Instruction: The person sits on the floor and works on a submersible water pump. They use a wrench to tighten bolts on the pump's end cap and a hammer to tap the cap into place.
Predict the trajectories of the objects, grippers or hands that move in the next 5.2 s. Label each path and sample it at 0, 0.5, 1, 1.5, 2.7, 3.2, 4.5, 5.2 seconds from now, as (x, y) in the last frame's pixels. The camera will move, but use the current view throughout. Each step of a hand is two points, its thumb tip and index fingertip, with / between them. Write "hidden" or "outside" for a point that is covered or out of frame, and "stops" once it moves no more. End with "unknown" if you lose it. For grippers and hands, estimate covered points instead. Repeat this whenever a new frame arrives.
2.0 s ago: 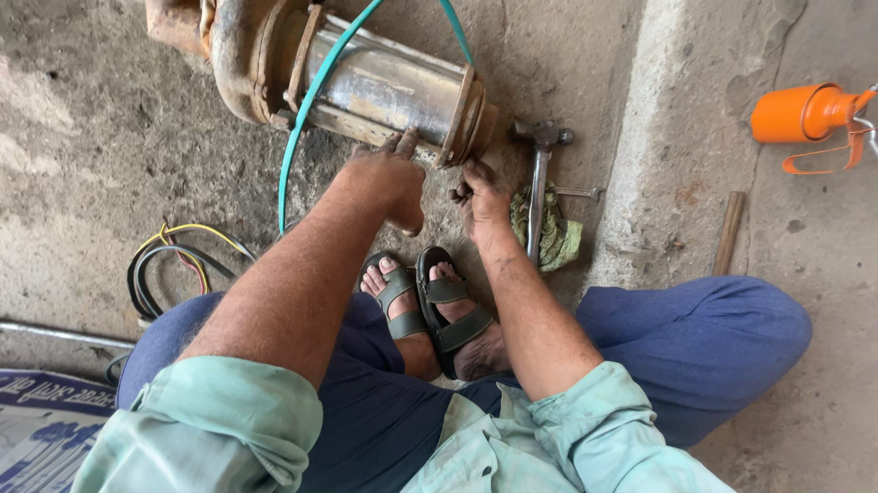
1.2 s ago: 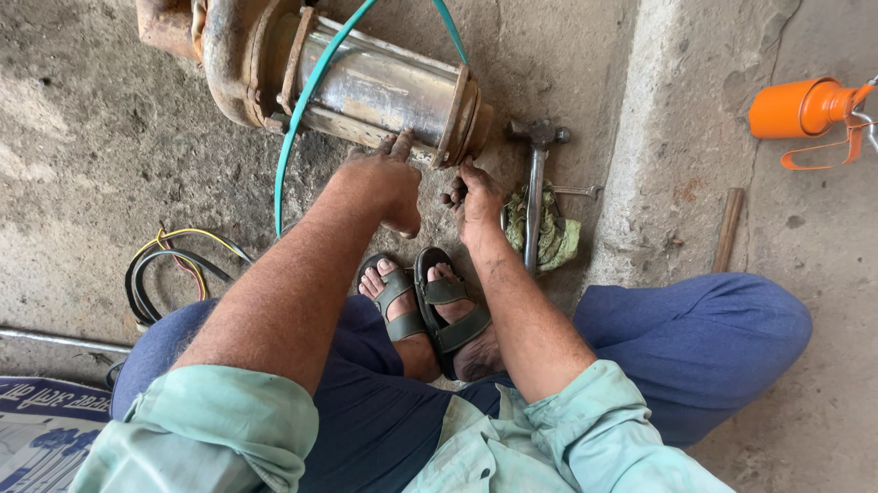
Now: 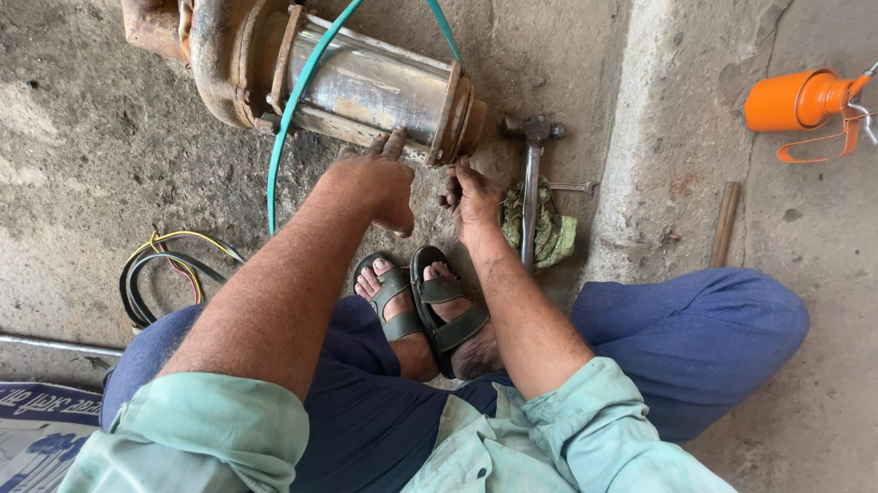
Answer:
small combination wrench: (567, 186) (567, 186) (567, 186) (567, 186) (567, 186) hidden (456, 186) (469, 207)
right hand: (456, 156)/(450, 164) (452, 158)/(450, 163) (454, 157)/(452, 158) (455, 153)/(452, 155) (533, 172)/(536, 158) (559, 207)/(569, 179) (444, 181)/(454, 181) (444, 191)/(458, 192)

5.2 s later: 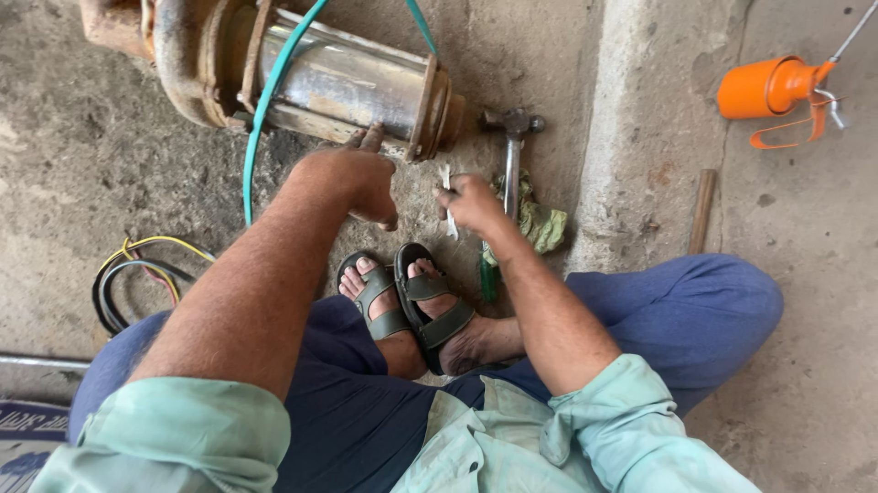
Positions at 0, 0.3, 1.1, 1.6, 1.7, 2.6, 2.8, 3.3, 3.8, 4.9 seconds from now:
small combination wrench: (449, 200) (442, 190) (441, 196) (438, 186) (439, 188) (452, 197) (437, 192) (427, 193) (429, 192) (483, 185)
right hand: (425, 186)/(440, 186) (424, 182)/(438, 188) (425, 188)/(427, 185) (422, 184)/(431, 181) (420, 182)/(419, 181) (431, 185)/(438, 190) (419, 180)/(430, 180) (417, 175)/(415, 178) (417, 178)/(417, 183) (501, 189)/(525, 173)

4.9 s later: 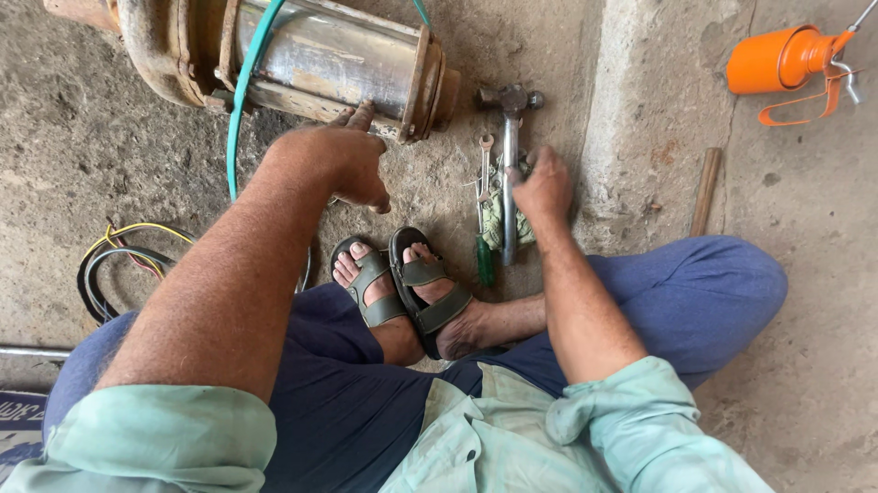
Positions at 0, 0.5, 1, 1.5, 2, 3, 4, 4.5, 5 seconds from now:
steel ball-peen hammer: (510, 148) (530, 135) stops
small silver open-end wrench: hidden (506, 147) (507, 145) (484, 156) (437, 174) (426, 169) (446, 181) (431, 165) (429, 166)
right hand: (498, 169)/(523, 151) (526, 149)/(548, 136) (496, 155)/(518, 147) (473, 165)/(474, 155) (440, 186)/(444, 165) (416, 172)/(425, 162) (435, 172)/(428, 170) (420, 168)/(431, 152) (419, 158)/(419, 169)

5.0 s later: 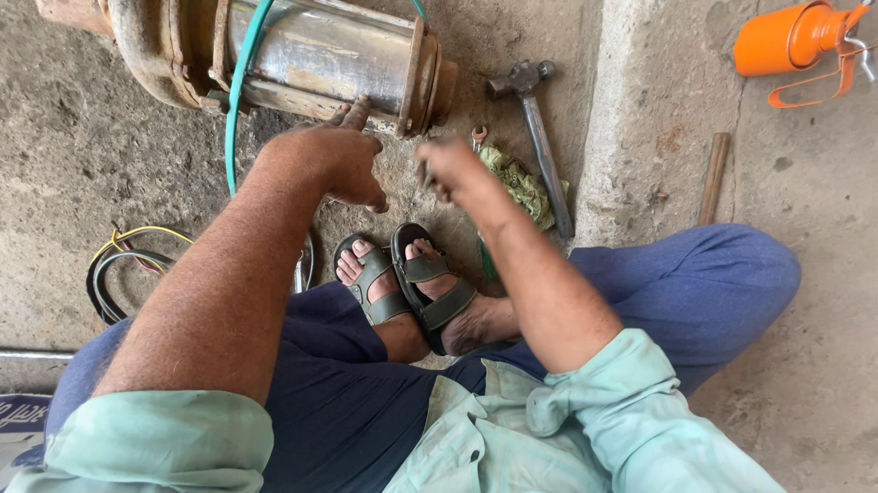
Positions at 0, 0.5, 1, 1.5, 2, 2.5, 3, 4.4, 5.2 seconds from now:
small silver open-end wrench: (430, 160) (429, 161) (430, 161) (429, 162) (443, 162) (464, 151) (431, 164) stops
right hand: (420, 152)/(420, 164) (417, 171)/(424, 169) (422, 166)/(434, 139) (420, 161)/(428, 143) (434, 160)/(430, 163) (458, 155)/(466, 149) (425, 177)/(435, 165) (422, 174)/(429, 164) (424, 180)/(436, 157)

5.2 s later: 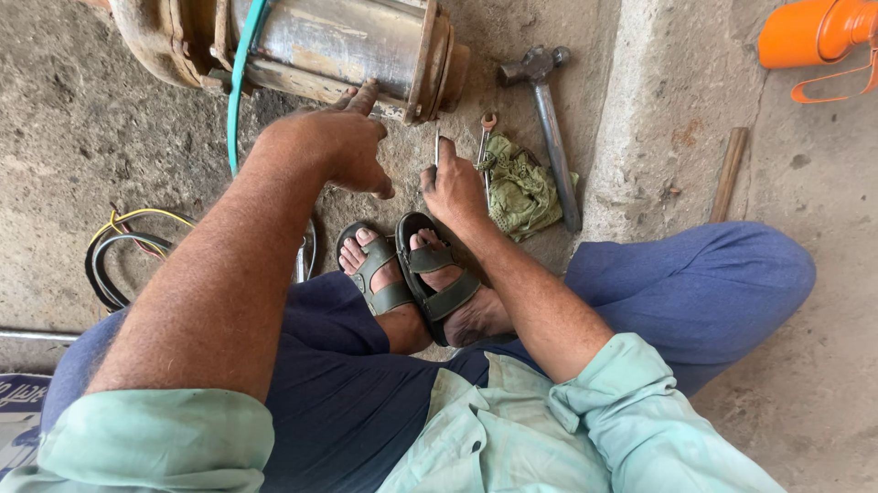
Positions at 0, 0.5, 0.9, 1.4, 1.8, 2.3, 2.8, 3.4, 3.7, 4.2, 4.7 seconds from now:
small silver open-end wrench: (438, 148) (441, 139) (453, 149) (462, 154) (440, 149) (434, 148) (456, 149) (437, 153) (439, 149) (440, 151) (445, 155)
right hand: (429, 168)/(443, 144) (436, 152)/(439, 152) (445, 150)/(439, 151) (460, 163)/(462, 153) (435, 165)/(442, 151) (420, 162)/(435, 154) (447, 166)/(445, 157) (430, 160)/(438, 147) (431, 161)/(435, 149) (428, 146)/(433, 152) (441, 143)/(445, 153)

